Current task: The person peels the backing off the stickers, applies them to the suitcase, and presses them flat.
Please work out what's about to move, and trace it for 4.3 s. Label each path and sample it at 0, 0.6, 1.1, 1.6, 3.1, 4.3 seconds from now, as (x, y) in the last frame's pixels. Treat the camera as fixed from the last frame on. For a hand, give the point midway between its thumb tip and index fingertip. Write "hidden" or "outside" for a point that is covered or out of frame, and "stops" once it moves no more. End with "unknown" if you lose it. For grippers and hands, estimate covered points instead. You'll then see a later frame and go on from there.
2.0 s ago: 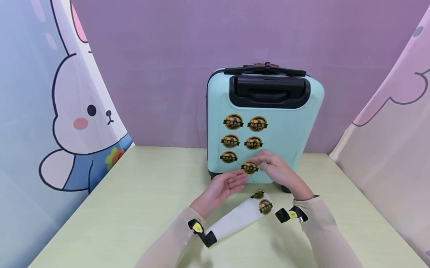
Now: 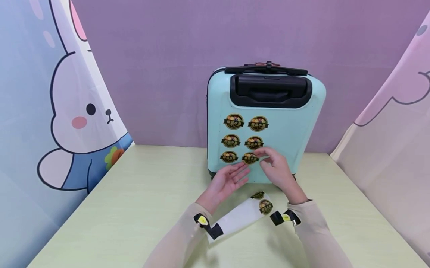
left hand: (240, 165) (240, 165) (239, 165) (239, 165) (232, 169) (232, 169)
right hand: (257, 156) (259, 156) (262, 156) (262, 156) (248, 163) (257, 154)

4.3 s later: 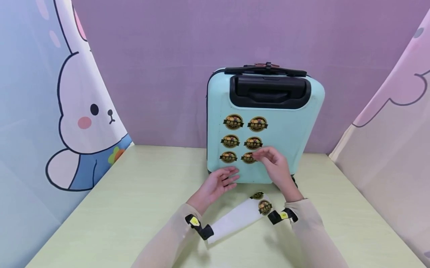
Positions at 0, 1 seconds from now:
right hand: (257, 155) (255, 164)

